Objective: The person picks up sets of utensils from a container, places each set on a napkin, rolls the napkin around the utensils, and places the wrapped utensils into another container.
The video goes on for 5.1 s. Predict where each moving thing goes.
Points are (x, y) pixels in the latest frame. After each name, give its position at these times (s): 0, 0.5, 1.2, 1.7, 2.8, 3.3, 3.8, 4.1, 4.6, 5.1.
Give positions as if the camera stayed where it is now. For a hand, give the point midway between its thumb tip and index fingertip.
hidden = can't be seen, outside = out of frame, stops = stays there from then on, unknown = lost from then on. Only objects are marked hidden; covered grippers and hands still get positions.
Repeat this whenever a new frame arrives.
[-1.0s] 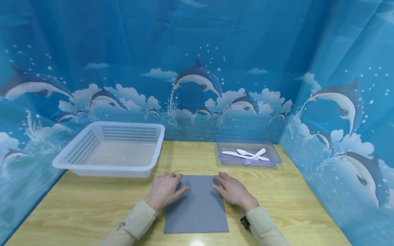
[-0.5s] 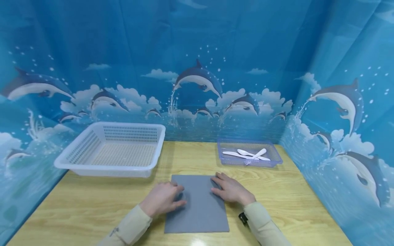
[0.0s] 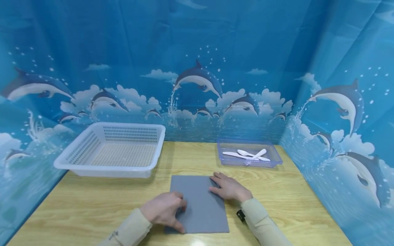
left hand: (182, 223) (179, 223) (174, 212) (171, 201) (180, 200) (181, 200) (185, 187) (187, 180) (194, 178) (198, 176)
right hand: (209, 183) (210, 184) (214, 187) (218, 193) (219, 194) (219, 194) (221, 186) (221, 177) (230, 163) (244, 156)

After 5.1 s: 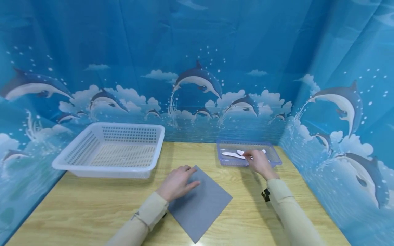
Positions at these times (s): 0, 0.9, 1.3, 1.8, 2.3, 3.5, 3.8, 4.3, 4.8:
white plastic fork: (255, 157) (255, 156) (253, 157) (252, 159) (253, 158) (239, 148) (233, 146) (214, 155) (205, 163)
left hand: (198, 177) (200, 178) (199, 178) (202, 179) (209, 175) (212, 160) (211, 157) (206, 149) (200, 152)
right hand: (244, 157) (255, 157) (255, 156) (254, 158) (253, 159) (238, 150) (231, 148) (212, 157) (201, 159)

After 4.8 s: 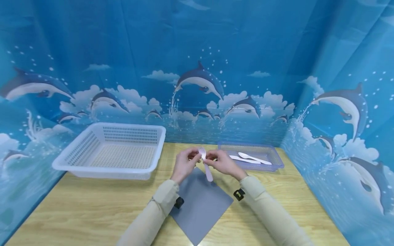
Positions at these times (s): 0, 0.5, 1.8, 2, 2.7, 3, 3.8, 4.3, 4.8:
white plastic fork: (206, 165) (201, 159) (193, 176) (193, 177) (193, 181) stops
left hand: (201, 153) (199, 161) (192, 184) stops
right hand: (202, 161) (201, 156) (195, 164) stops

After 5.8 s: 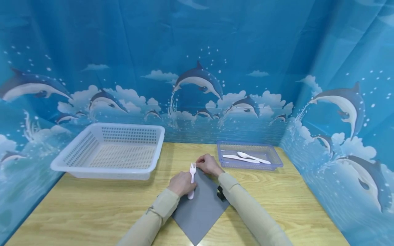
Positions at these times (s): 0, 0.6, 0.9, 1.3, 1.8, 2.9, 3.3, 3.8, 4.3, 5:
left hand: (191, 185) (191, 184) (191, 184) (191, 184) (192, 186) (194, 186) (196, 184) (210, 172) (219, 164) (219, 165)
right hand: (195, 165) (203, 160) (210, 155) (226, 150) (243, 152) (255, 159) (253, 160) (251, 162) (250, 161) (247, 158)

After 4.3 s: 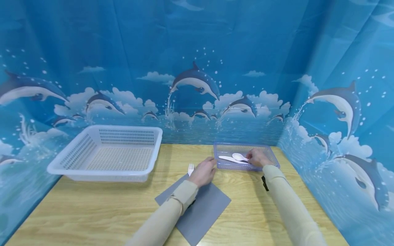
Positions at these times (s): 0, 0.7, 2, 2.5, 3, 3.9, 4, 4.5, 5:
white plastic spoon: (246, 159) (244, 157) (230, 148) (221, 155) (208, 165) (196, 178) (195, 178) (193, 180) (193, 182)
left hand: (217, 165) (217, 166) (217, 166) (206, 167) (196, 174) (186, 186) (186, 187) (183, 192) (183, 193)
right hand: (248, 161) (245, 159) (228, 146) (219, 152) (207, 157) (196, 168) (196, 168) (195, 170) (194, 172)

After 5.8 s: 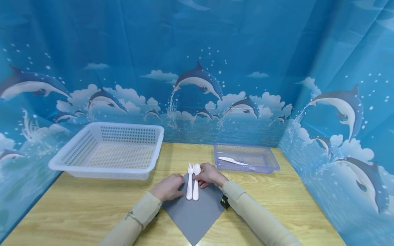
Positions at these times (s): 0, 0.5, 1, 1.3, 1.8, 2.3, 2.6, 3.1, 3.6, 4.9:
left hand: (183, 192) (183, 192) (184, 192) (185, 191) (186, 188) (192, 181) (199, 176) (209, 170) (218, 165) (218, 166)
right hand: (194, 175) (194, 175) (194, 175) (194, 175) (199, 172) (210, 163) (220, 155) (236, 155) (237, 161) (237, 163)

